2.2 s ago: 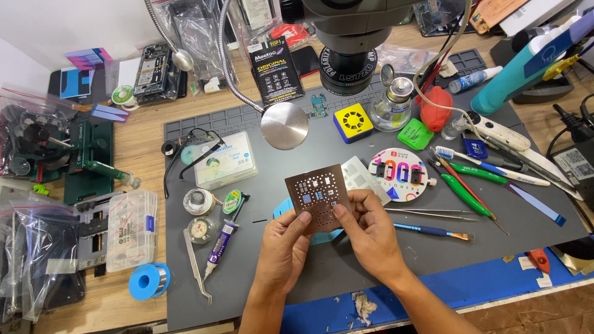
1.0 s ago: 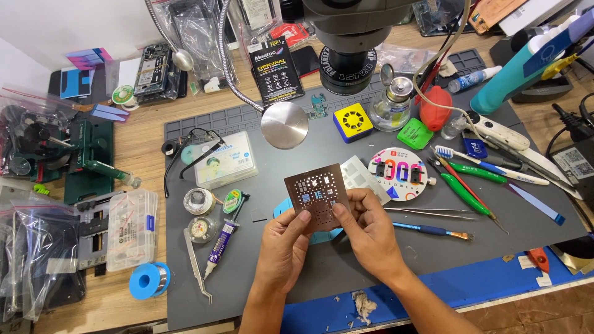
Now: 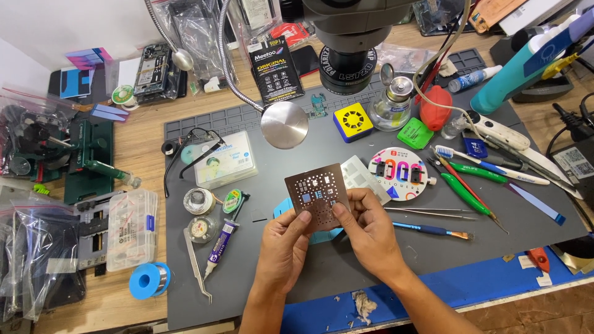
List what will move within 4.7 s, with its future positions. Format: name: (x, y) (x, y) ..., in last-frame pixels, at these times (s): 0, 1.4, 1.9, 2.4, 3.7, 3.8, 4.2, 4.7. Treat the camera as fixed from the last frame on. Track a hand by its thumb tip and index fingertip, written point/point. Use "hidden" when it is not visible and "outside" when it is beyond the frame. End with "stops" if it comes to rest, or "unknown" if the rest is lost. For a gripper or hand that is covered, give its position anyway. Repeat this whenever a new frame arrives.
left hand: (308, 212)/(320, 202) (308, 213)/(321, 204) (308, 213)/(319, 201) (309, 214)/(317, 201) (309, 213)/(319, 202) (309, 214)/(319, 203) (309, 213)/(320, 203) (285, 205)/(293, 198)

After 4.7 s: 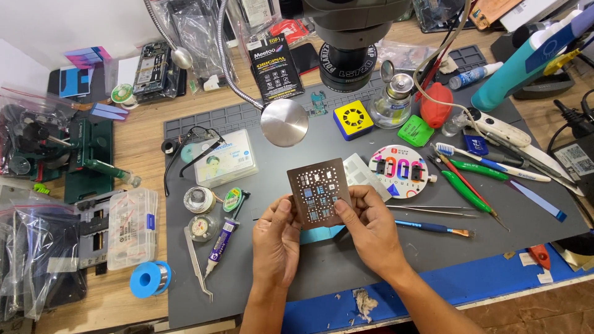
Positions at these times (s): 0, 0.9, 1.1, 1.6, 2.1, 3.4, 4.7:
perforated metal reballing stencil: (320, 194) (343, 182) (344, 185) (327, 202) (316, 205) (321, 197) (322, 198)
left hand: (285, 203)/(293, 196) (284, 206)/(284, 214) (287, 206)/(291, 204) (296, 208)/(305, 203) (306, 211)/(320, 203) (292, 204)/(315, 200) (296, 206)/(323, 202)
right hand: (340, 204)/(339, 196) (360, 196)/(360, 191) (362, 198)/(361, 193) (348, 211)/(348, 204) (339, 212)/(338, 202) (341, 207)/(341, 198) (342, 208)/(343, 198)

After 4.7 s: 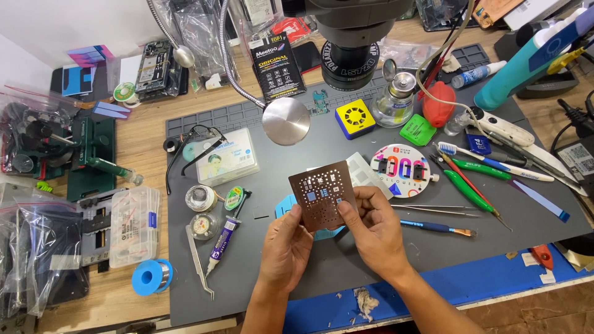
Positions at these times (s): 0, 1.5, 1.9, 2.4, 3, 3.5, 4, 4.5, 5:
perforated metal reballing stencil: (323, 197) (323, 197) (322, 197) (320, 200) (319, 211) (328, 217) (325, 222) (315, 211) (318, 211)
left hand: (298, 205)/(325, 200) (297, 205)/(320, 199) (297, 208)/(319, 201) (316, 213)/(323, 203) (318, 216)/(318, 206) (326, 222)/(327, 210) (323, 231)/(313, 197) (315, 219)/(299, 187) (293, 218)/(296, 185)
right hand: (343, 207)/(345, 197) (341, 208)/(346, 200) (340, 209)/(345, 201) (337, 210)/(345, 208) (331, 222)/(333, 211) (334, 221)/(329, 210) (334, 229)/(325, 219) (331, 215)/(335, 219) (333, 213)/(339, 217)

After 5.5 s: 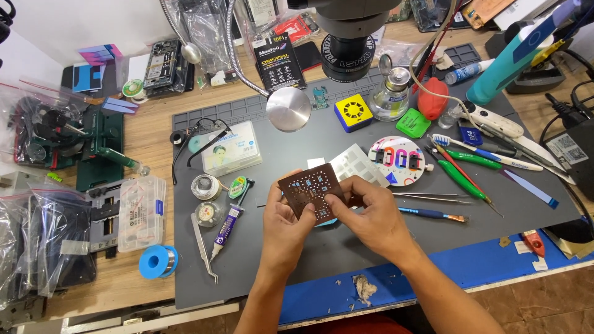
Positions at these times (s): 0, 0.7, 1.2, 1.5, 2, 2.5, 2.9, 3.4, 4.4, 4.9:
perforated metal reballing stencil: (314, 195) (314, 196) (312, 197) (311, 197) (315, 200) (375, 171) (372, 185) (335, 196) (332, 199) (330, 196)
light blue grooved reballing pad: (313, 202) (313, 202) (313, 202) (313, 202) (313, 202) (313, 202) (313, 206) (324, 199) stops
left hand: (313, 205)/(301, 174) (315, 204)/(298, 173) (313, 209)/(300, 175) (315, 207)/(291, 172) (322, 208)/(284, 181) (309, 211)/(298, 173) (315, 219)/(304, 184) (302, 187)/(320, 179) (333, 205)/(328, 185) (333, 205)/(326, 183)
right hand: (330, 198)/(333, 201) (330, 201)/(330, 195) (330, 203)/(328, 192) (330, 206)/(329, 187) (327, 206)/(336, 172) (381, 181)/(396, 147) (378, 194)/(388, 156) (347, 205)/(356, 169) (342, 201)/(352, 171) (339, 199)/(352, 171)

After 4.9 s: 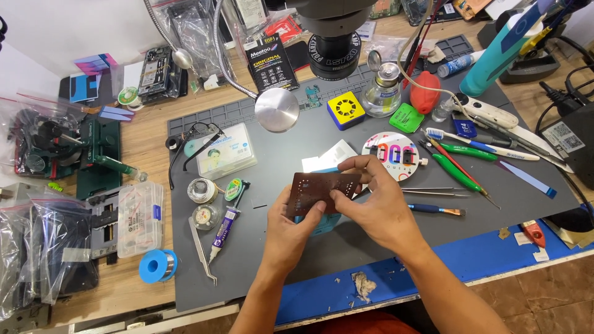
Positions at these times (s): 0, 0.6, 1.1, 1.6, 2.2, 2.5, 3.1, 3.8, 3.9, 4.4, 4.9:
perforated metal reballing stencil: (322, 194) (320, 186) (321, 183) (315, 187) (309, 192) (298, 189) (304, 194) (306, 196) (306, 198) (320, 212) (318, 202)
light blue grooved reballing pad: (316, 201) (315, 204) (313, 201) (311, 198) (307, 198) (309, 202) (315, 207) (315, 211) (313, 216) (304, 236) (301, 221)
left hand: (326, 203)/(318, 182) (321, 201)/(313, 180) (298, 200)/(309, 173) (311, 198)/(311, 181) (311, 192)/(303, 190) (301, 188)/(296, 185) (301, 192)/(301, 189) (306, 193)/(302, 193) (304, 194)/(301, 197) (319, 213)/(315, 213) (313, 205)/(317, 199)
right hand: (331, 197)/(343, 169) (331, 190)/(337, 164) (331, 191)/(340, 156) (322, 189)/(331, 160) (318, 192)/(325, 167) (331, 179)/(350, 151) (315, 193)/(319, 171) (314, 195)/(317, 173) (321, 203)/(322, 172) (329, 211)/(321, 177) (330, 201)/(328, 168)

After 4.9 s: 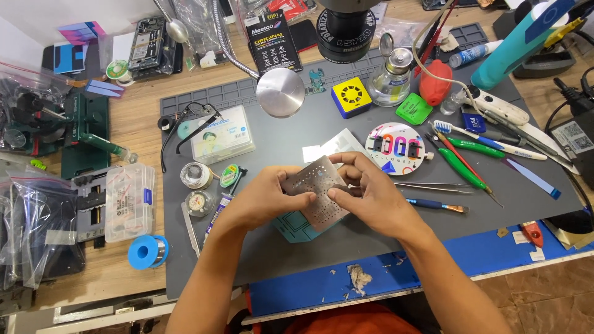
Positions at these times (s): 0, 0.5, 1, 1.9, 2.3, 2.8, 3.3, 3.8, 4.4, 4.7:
perforated metal reballing stencil: (318, 194) (317, 150) (315, 150) (298, 144) (296, 143) (305, 164) (317, 195) stops
light blue grooved reballing pad: (301, 213) (289, 158) (292, 159) (287, 161) (285, 157) (289, 181) (296, 207) stops
left hand: (314, 197)/(318, 190) (311, 155)/(295, 146) (278, 147)/(288, 144) (297, 149)/(292, 142) (296, 147)/(293, 140) (304, 167)/(297, 173) (299, 189)/(287, 164) (319, 235)/(312, 213) stops
right hand: (331, 194)/(331, 159) (327, 152)/(332, 132) (324, 150)/(329, 134) (306, 141)/(302, 119) (308, 138)/(304, 117) (313, 165)/(308, 147) (317, 194)/(315, 181) (320, 196)/(323, 188) (346, 185)/(329, 179) (330, 204)/(313, 192)

